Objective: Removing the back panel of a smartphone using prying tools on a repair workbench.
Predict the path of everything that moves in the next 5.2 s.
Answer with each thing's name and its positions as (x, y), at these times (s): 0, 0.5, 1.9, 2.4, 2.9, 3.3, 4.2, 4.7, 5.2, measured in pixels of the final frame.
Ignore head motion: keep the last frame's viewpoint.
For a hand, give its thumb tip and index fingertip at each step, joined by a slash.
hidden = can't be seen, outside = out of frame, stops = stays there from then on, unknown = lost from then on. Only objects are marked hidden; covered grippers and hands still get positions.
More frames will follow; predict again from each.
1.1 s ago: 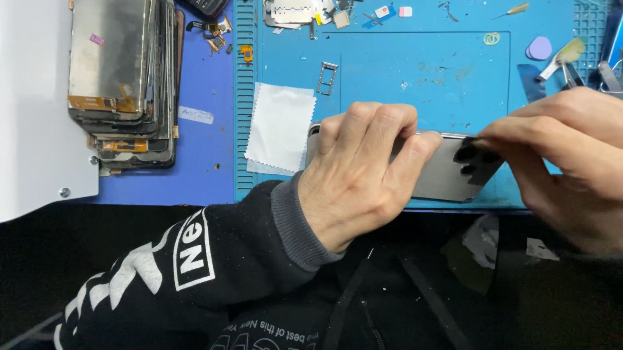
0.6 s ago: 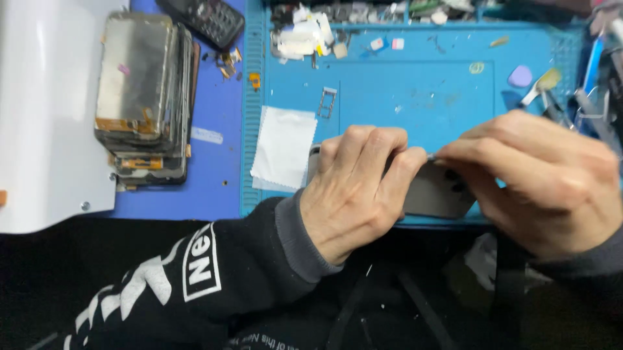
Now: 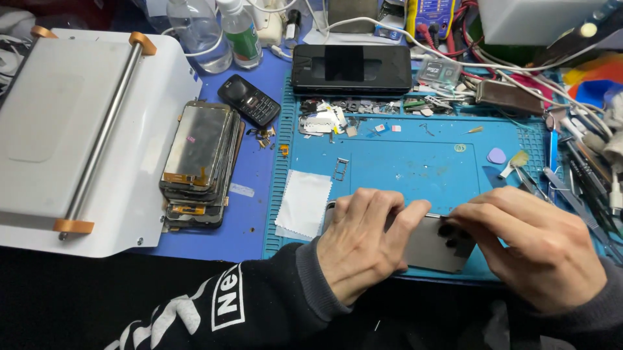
thin dark prying card: (447, 220) (451, 222) (444, 220) (440, 219) (439, 219) (433, 216) (440, 217) (446, 217) (447, 218)
left hand: (403, 262)/(424, 200) (397, 264)/(418, 211) (396, 263)/(414, 212) (396, 262)/(415, 209) (396, 244)/(415, 208) (392, 235)/(410, 205) (392, 227)/(404, 209) (386, 228)/(403, 208) (388, 243)/(405, 208)
right hand: (466, 228)/(452, 210) (470, 231)/(458, 211) (467, 222)/(451, 208) (461, 223)/(446, 209) (458, 221)/(446, 210) (451, 219)/(442, 210) (444, 216)/(442, 207) (449, 215)/(447, 208) (455, 218)/(451, 212)

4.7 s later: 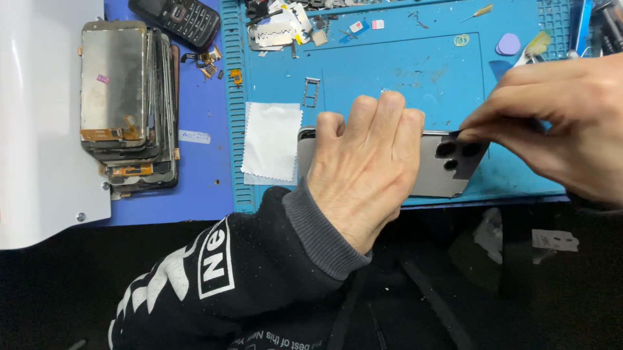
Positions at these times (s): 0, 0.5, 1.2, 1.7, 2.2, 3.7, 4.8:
silver smartphone: (391, 163) (391, 162) (395, 161) (388, 158) (400, 161) (396, 151) (409, 150)
thin dark prying card: (456, 135) (457, 136) (475, 136) (456, 131) (520, 119) (519, 148) (562, 157)
left hand: (380, 157)/(403, 128) (382, 174)/(405, 129) (386, 156)/(406, 128) (383, 180)/(412, 124) (403, 198)/(423, 125) (399, 185)/(409, 107) (414, 194)/(429, 112)
right hand: (460, 132)/(459, 123) (467, 135)/(464, 127) (480, 134)/(479, 129) (477, 132)/(468, 121) (521, 131)/(528, 113) (521, 134)/(531, 123) outside

